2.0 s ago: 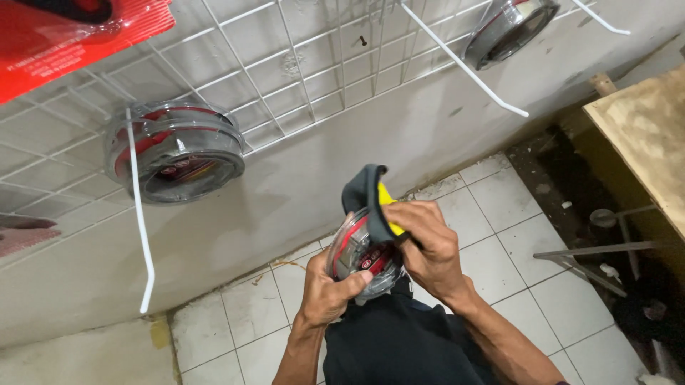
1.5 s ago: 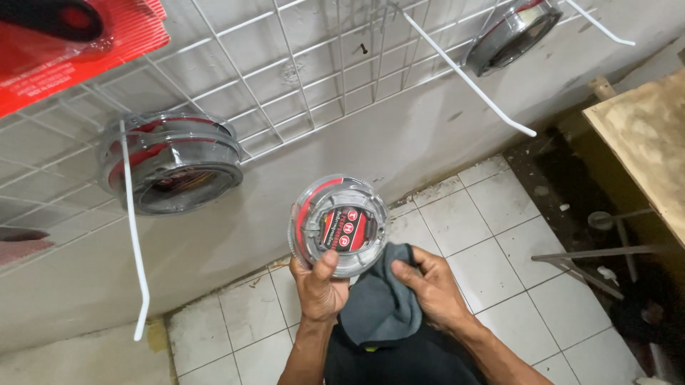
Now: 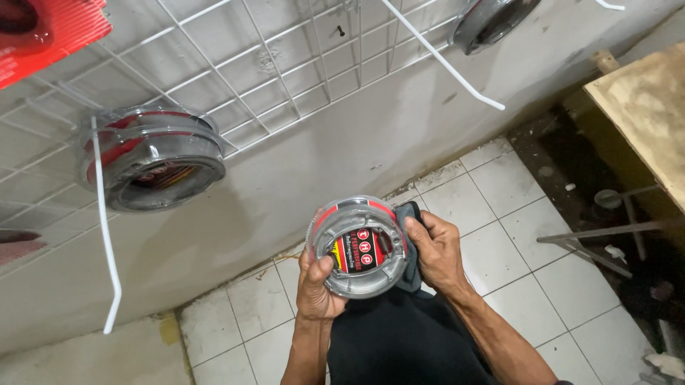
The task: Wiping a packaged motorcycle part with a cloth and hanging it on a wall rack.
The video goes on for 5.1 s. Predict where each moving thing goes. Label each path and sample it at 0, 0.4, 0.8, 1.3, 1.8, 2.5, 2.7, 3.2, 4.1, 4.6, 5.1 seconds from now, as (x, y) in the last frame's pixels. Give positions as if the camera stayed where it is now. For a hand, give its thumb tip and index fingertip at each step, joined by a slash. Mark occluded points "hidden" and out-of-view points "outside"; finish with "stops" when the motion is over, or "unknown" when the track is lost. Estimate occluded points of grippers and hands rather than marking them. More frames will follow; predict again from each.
round brake shoe pack in clear plastic: (358, 248) (380, 269) (358, 249) (379, 253) (376, 258) (376, 270) (366, 268) (361, 239) (366, 233) (359, 255) (328, 224)
yellow and grey cloth: (410, 248) (408, 228) (426, 241) (411, 199) (395, 207) (383, 227) (376, 221) (392, 261) (424, 212) (402, 245) (375, 306)
left hand: (332, 262)/(330, 210) (355, 280)/(361, 228) (345, 277)/(326, 219) (373, 281)/(359, 224) (375, 282)/(362, 224) (381, 290)/(378, 272) (369, 284)/(372, 248) (370, 268)/(343, 224) (384, 262)/(359, 202) (364, 285)/(344, 223) (338, 262)/(292, 218)
right hand: (406, 225)/(397, 230) (400, 223)/(396, 221) (426, 239)/(415, 227) (411, 232)/(404, 219) (412, 237)/(400, 222) (386, 269)/(359, 268) (391, 246)/(369, 234) (397, 227)/(387, 225) (396, 257)/(388, 247) (396, 230)/(389, 225) (378, 270)/(363, 264)

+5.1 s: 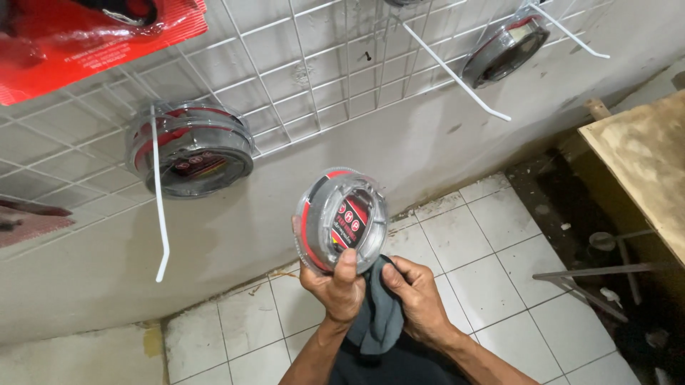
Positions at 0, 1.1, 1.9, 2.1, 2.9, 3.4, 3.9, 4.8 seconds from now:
round brake shoe pack in clear plastic: (340, 221) (346, 250) (340, 249) (336, 256) (356, 243) (370, 237) (358, 239) (367, 231)
yellow and grey cloth: (377, 307) (420, 302) (425, 271) (341, 258) (347, 259) (375, 231) (357, 240) (370, 235)
left hand: (347, 257)/(307, 214) (320, 268)/(335, 230) (313, 261)/(337, 230) (313, 267)/(328, 255) (329, 251)/(339, 249) (348, 245)/(359, 232) (335, 243)/(350, 230) (342, 236)/(359, 223)
right hand: (382, 271)/(367, 267) (417, 304)/(407, 268) (453, 255)/(453, 258) (329, 310)/(331, 261) (355, 289)/(337, 257) (389, 250)/(367, 222) (368, 264)/(352, 240) (380, 259)/(367, 237)

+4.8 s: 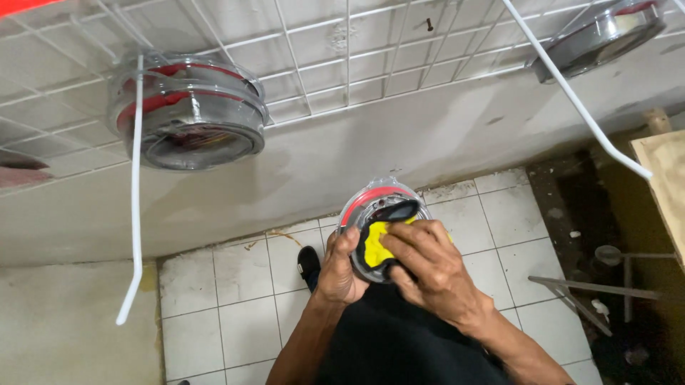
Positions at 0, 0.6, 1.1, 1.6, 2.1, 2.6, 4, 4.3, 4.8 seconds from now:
round brake shoe pack in clear plastic: (382, 231) (381, 224) (391, 225) (394, 226) (394, 232) (393, 235) (390, 229) (399, 233) (391, 233)
yellow and grey cloth: (385, 237) (392, 230) (390, 225) (402, 235) (406, 232) (400, 226) (402, 267) (406, 220) (442, 231)
left hand: (354, 233)/(374, 219) (356, 224)/(377, 208) (363, 227)/(383, 216) (364, 227)/(387, 214) (364, 233)/(388, 215) (366, 237)/(388, 219) (347, 208)/(382, 206) (366, 221)/(394, 217) (365, 240)/(383, 206)
right hand: (391, 265)/(382, 240) (398, 258)/(384, 227) (395, 254)/(380, 221) (400, 267)/(388, 240) (411, 264)/(400, 235) (403, 255)/(394, 228) (410, 289)/(389, 285) (412, 246)/(392, 230) (436, 219)/(427, 194)

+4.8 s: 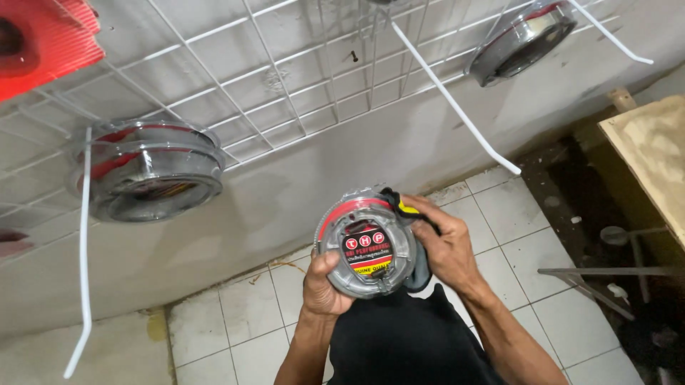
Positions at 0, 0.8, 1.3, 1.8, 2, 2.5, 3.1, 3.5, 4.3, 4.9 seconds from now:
round brake shoe pack in clear plastic: (365, 244) (375, 244) (369, 258) (367, 254) (366, 252) stops
yellow and grey cloth: (414, 235) (402, 223) (409, 210) (387, 222) (395, 219) (398, 218) (414, 233) (411, 229) (400, 234) (393, 233)
left hand: (340, 254)/(355, 219) (372, 281)/(368, 244) (365, 275)/(376, 245) (359, 266)/(372, 234) (355, 263)/(370, 230) (355, 253)/(370, 235) (336, 248)/(356, 223) (345, 256)/(365, 232) (343, 246)/(355, 242) (348, 252)/(362, 231)
right hand: (407, 224)/(395, 202) (360, 269)/(344, 255) (386, 235)/(371, 220) (397, 248)/(374, 228) (396, 246)/(380, 228) (379, 267)/(361, 245) (403, 262)/(394, 236) (401, 257)/(392, 229) (372, 281)/(353, 253) (378, 262)/(368, 239)

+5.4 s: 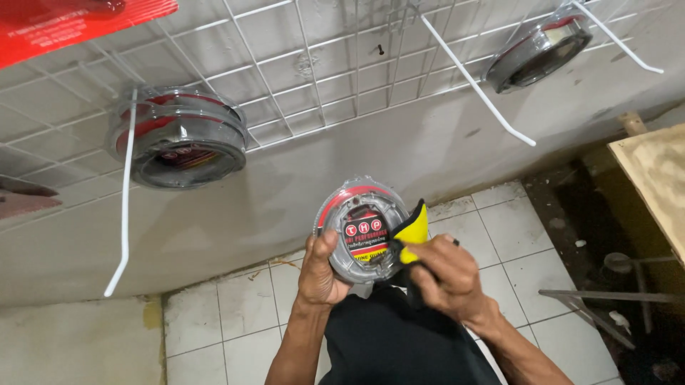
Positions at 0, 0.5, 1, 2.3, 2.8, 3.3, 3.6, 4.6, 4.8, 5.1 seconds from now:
round brake shoe pack in clear plastic: (362, 232) (367, 254) (376, 256) (374, 215) (377, 206) (394, 236) (391, 245) (394, 239) (382, 230) (378, 206)
yellow and grey cloth: (410, 237) (412, 239) (443, 199) (425, 234) (423, 238) (437, 225) (419, 196) (435, 182) (421, 200) (413, 221)
left hand: (334, 235)/(356, 212) (351, 256)/(362, 233) (346, 258)/(372, 226) (359, 225)/(362, 186) (361, 220)/(356, 188) (395, 246)/(389, 204) (387, 259)/(390, 238) (400, 251)/(395, 231) (388, 242)/(388, 225) (390, 237)/(380, 215)
right hand: (418, 268)/(405, 248) (390, 203)/(381, 206) (472, 164)/(458, 164) (427, 180)/(407, 188) (416, 218)/(432, 188) (413, 202)/(405, 193) (380, 249)/(370, 231) (396, 236)/(377, 229) (400, 210)/(388, 190) (425, 200)/(408, 189)

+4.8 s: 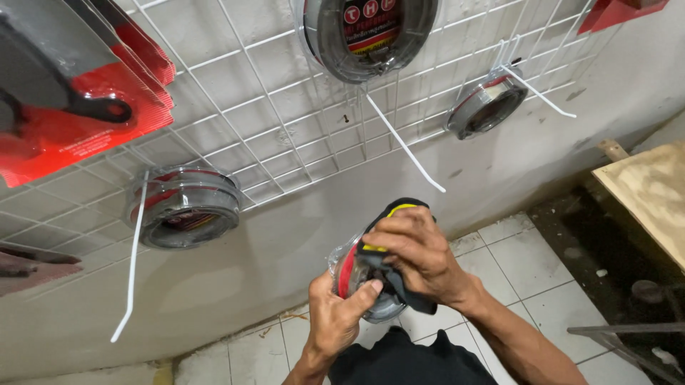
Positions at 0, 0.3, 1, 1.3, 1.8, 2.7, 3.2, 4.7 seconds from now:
round brake shoe pack in clear plastic: (368, 277) (363, 254) (375, 256) (372, 267) (369, 276) (352, 245) (369, 255) (358, 249)
yellow and grey cloth: (398, 248) (400, 267) (417, 256) (410, 236) (408, 242) (391, 262) (412, 262) (390, 267)
left hand: (373, 288)/(374, 272) (375, 283)/(365, 263) (381, 293)/(364, 224) (383, 289)/(369, 232) (373, 297)/(365, 237) (367, 280)/(319, 248) (372, 280)/(356, 216) (363, 273)/(340, 221)
right hand: (381, 258)/(367, 241) (408, 247)/(394, 237) (415, 233)/(410, 215) (392, 258)/(376, 244) (391, 257)/(379, 241) (394, 247)/(381, 233) (410, 240)/(411, 217) (395, 227)/(391, 214)

